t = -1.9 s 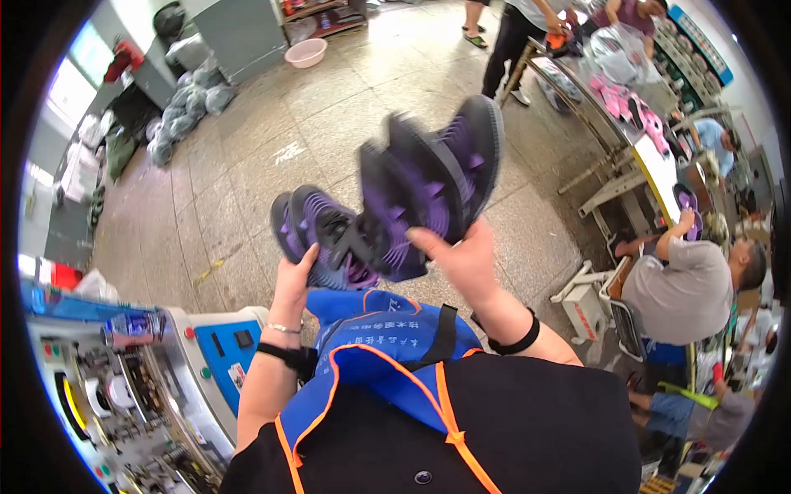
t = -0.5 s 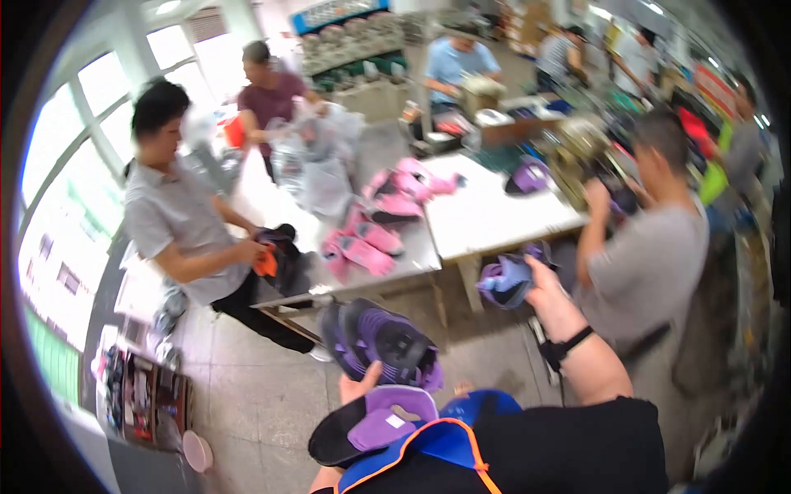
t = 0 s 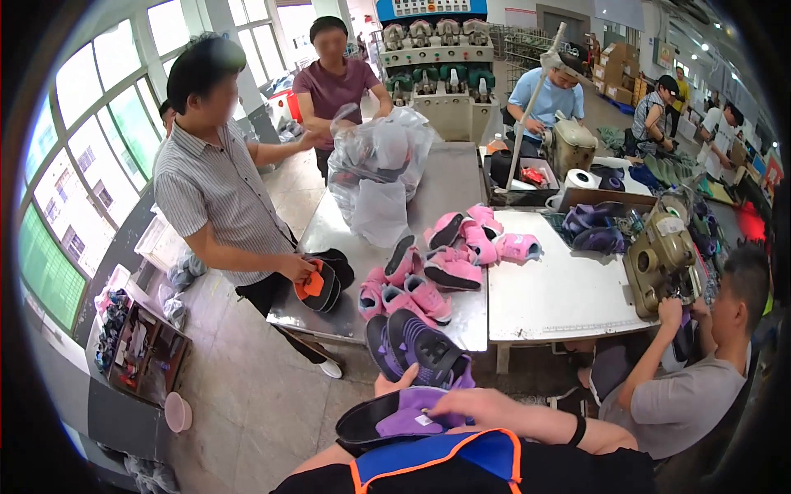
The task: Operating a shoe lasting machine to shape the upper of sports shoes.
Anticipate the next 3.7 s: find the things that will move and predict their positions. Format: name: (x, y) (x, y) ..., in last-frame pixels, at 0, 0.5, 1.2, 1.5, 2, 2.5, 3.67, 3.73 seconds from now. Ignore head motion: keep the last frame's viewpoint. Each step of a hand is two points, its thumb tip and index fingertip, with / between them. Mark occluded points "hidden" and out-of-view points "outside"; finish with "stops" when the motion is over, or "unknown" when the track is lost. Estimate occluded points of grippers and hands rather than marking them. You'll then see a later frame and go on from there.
bunch of black and purple shoe uppers: (418, 350) (427, 226) (425, 202) (457, 229) (490, 242) (551, 220) hidden hidden
single black and purple shoe upper: (402, 417) (483, 211) (521, 175) (480, 209) (498, 225) (561, 196) hidden hidden
left hand: (415, 364)/(408, 357) (409, 220)/(415, 213) (417, 194)/(418, 191) (443, 213)/(443, 219) (490, 231)/(493, 208) (501, 206)/(498, 196) (497, 243)/(494, 250) (492, 245)/(488, 251)
right hand: (447, 430)/(441, 416) (487, 216)/(479, 211) (506, 162)/(507, 153) (497, 200)/(490, 205) (515, 219)/(500, 182) (576, 186)/(576, 187) unknown

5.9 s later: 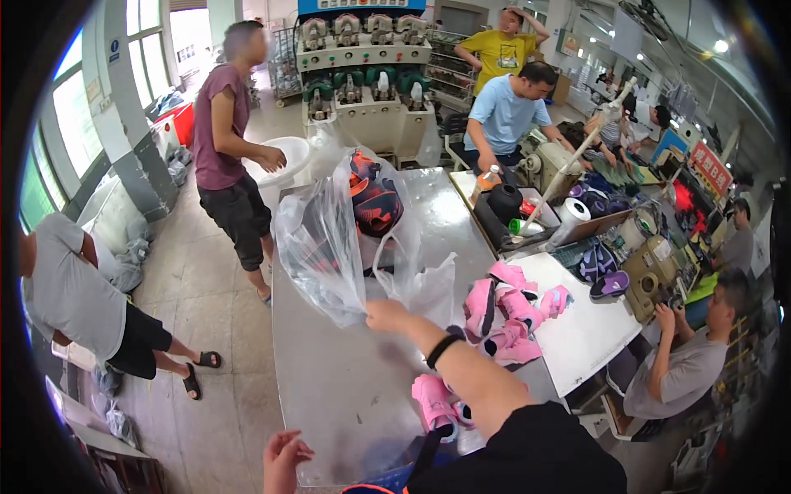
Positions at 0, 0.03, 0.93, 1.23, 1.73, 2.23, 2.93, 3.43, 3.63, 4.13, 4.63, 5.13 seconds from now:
clear plastic bag of shoe uppers: (352, 235) (350, 240) (353, 325) (369, 331) (369, 331) (369, 331) (356, 354) (326, 395) (326, 395) (370, 333) (387, 314) (379, 336)
stack of navy and orange shoe uppers: hidden hidden hidden (339, 333) (342, 350) (318, 362) (250, 357) (249, 336) (246, 357) (260, 352) (312, 327) (305, 369)
left hand: (292, 439)/(296, 430) (291, 430)/(292, 420) (274, 357)/(273, 344) (347, 313)/(343, 301) (331, 347)/(334, 344) (280, 388)/(285, 358) (238, 374)/(255, 358) (286, 395)/(291, 373) (223, 368)/(250, 346) (226, 380)/(253, 365) (296, 365)/(311, 344) (300, 390)/(306, 372)
right hand: (368, 317)/(360, 307) (367, 324)/(359, 313) (430, 377)/(430, 379) (387, 288)/(394, 278) (490, 302)/(474, 293) (397, 364)/(370, 358) (404, 349)/(409, 335) (314, 469)/(308, 467) (322, 393)/(305, 381) (411, 281)/(415, 283) (344, 445)/(360, 426) (392, 385)/(384, 352)

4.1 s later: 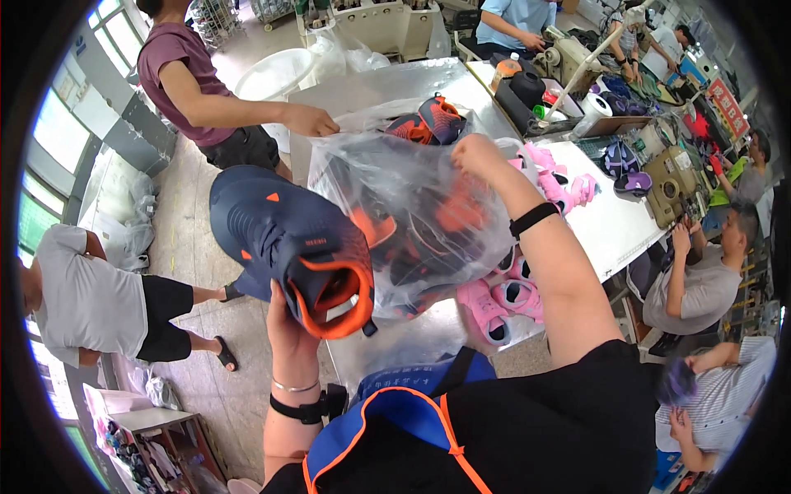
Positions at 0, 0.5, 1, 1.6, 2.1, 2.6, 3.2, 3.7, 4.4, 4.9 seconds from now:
clear plastic bag of shoe uppers: (408, 216) (423, 191) (418, 213) stops
stack of navy and orange shoe uppers: (297, 247) (353, 206) (344, 264) (346, 258) (359, 259) (309, 242) (359, 232) (374, 223) (303, 235) (342, 222)
left hand: (260, 290)/(289, 266) (341, 251)/(352, 228) (342, 289)/(345, 269) (350, 268)/(352, 253) (341, 281)/(346, 258) (309, 273)/(302, 252) (403, 283)/(370, 251) (424, 277)/(408, 239) (296, 264)/(283, 245) (354, 251)/(334, 229)
right hand: (446, 157)/(449, 160) (394, 347)/(406, 324) (435, 272)/(423, 236) (486, 243)/(493, 219) (380, 240)/(396, 223) (425, 229)/(433, 211) (422, 264)/(427, 223) (414, 252)/(422, 227) (466, 223)/(470, 213) (390, 253)/(405, 240)

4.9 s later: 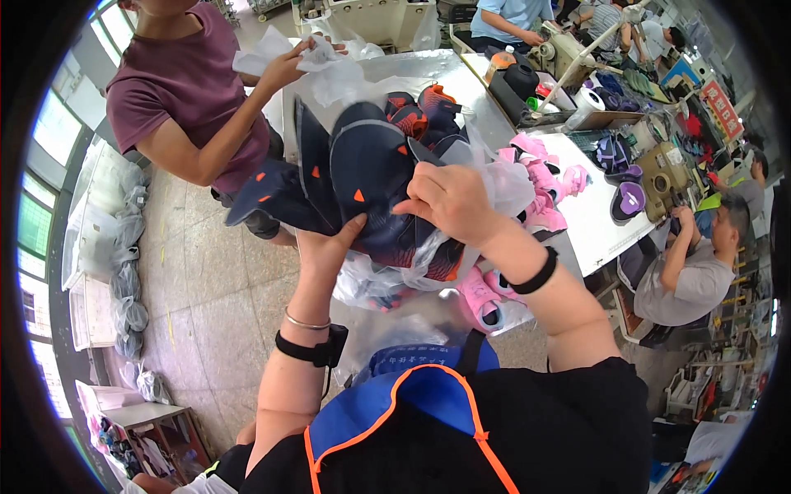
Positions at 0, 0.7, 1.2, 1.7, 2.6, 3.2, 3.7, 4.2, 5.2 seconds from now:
stack of navy and orange shoe uppers: (352, 185) (373, 191) (297, 222) (284, 248) (239, 300) (257, 301) (288, 256) (425, 273) (670, 438)
pair of navy and orange shoe uppers: (438, 105) (438, 105) (446, 99) (429, 99) (409, 381) (441, 305) (542, 346) (555, 432) (595, 464)
left hand: (361, 217)/(341, 196) (385, 229)/(374, 210) (299, 252)/(282, 237) (287, 264)/(262, 255) (238, 307)/(224, 298) (262, 310)/(252, 298) (279, 264)/(291, 255) (409, 168)/(420, 174) (672, 420)/(668, 420)
right hand: (401, 216)/(417, 203) (410, 232)/(410, 219) (431, 117)/(441, 104) (436, 115)/(448, 93) (482, 356)/(470, 333) (402, 303)/(393, 294) (536, 322)/(525, 315) (555, 454)/(554, 449) (582, 476)/(583, 471)

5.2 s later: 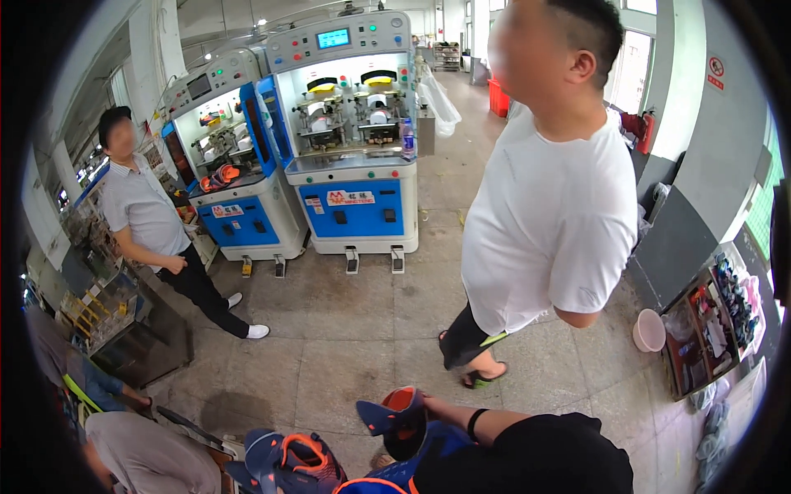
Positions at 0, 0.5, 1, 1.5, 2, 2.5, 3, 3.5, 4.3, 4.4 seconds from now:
stack of navy and orange shoe uppers: (290, 463) (321, 425) (383, 373) (400, 297) (336, 206) (335, 138) stops
pair of navy and orange shoe uppers: (395, 417) (474, 413) (521, 350) (490, 277) (401, 183) (372, 139) (384, 138) stops
navy and orange shoe upper: hidden hidden hidden hidden hidden hidden (307, 141) (315, 115) (319, 77) (323, 84)
left hand: (285, 490)/(289, 480) (297, 429)/(306, 425) (363, 370)/(375, 370) (385, 287)/(388, 290) (323, 194)/(325, 196) (322, 124)/(324, 129) (306, 127)/(309, 130) (300, 105)/(310, 105) (291, 100)/(291, 99) (291, 102)/(293, 102)
right hand: (414, 397)/(408, 399) (496, 412)/(493, 412) (538, 362)/(537, 360) (510, 269)/(505, 267) (412, 164)/(411, 167) (378, 121)/(379, 129) (385, 135)/(399, 136) (322, 112)/(322, 105) (318, 84)/(319, 81) (319, 82)/(321, 80)

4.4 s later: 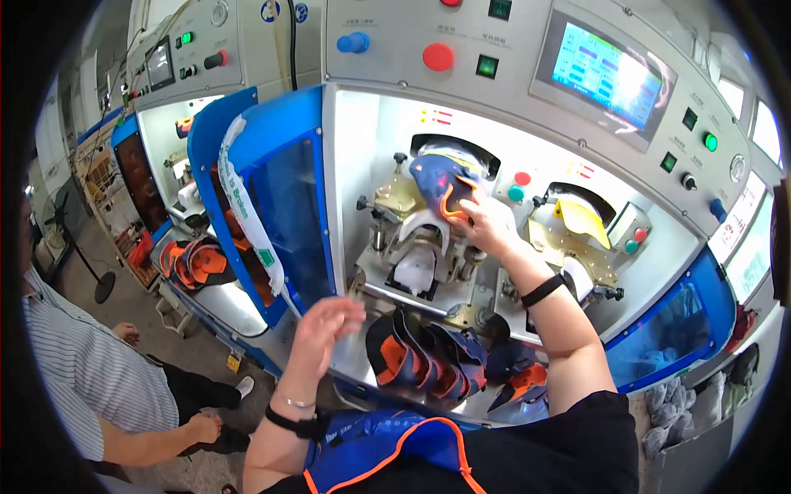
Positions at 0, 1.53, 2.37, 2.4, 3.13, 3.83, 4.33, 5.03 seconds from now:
stack of navy and orange shoe uppers: (430, 354) (430, 354) (430, 354) (430, 354) (430, 354) (441, 352) (413, 357) (411, 351)
navy and orange shoe upper: (445, 185) (446, 152) (446, 152) (446, 152) (446, 152) (446, 152) hidden hidden
navy and orange shoe upper: (389, 347) (389, 341) (593, 227) (596, 231) (586, 205) stops
left hand: (340, 317)/(347, 298) (409, 354)/(408, 349) (379, 375)/(386, 370) (377, 375)/(384, 371) (376, 379)/(384, 380) (443, 373)/(443, 357) (433, 375)/(430, 365) (417, 347)/(407, 352)
right hand: (454, 221)/(462, 210) (445, 382)/(450, 383) (599, 258)/(603, 258) (605, 245)/(608, 248) (619, 227)/(614, 227) (473, 352)/(490, 341) (463, 350)/(467, 364) (507, 358)/(523, 347)

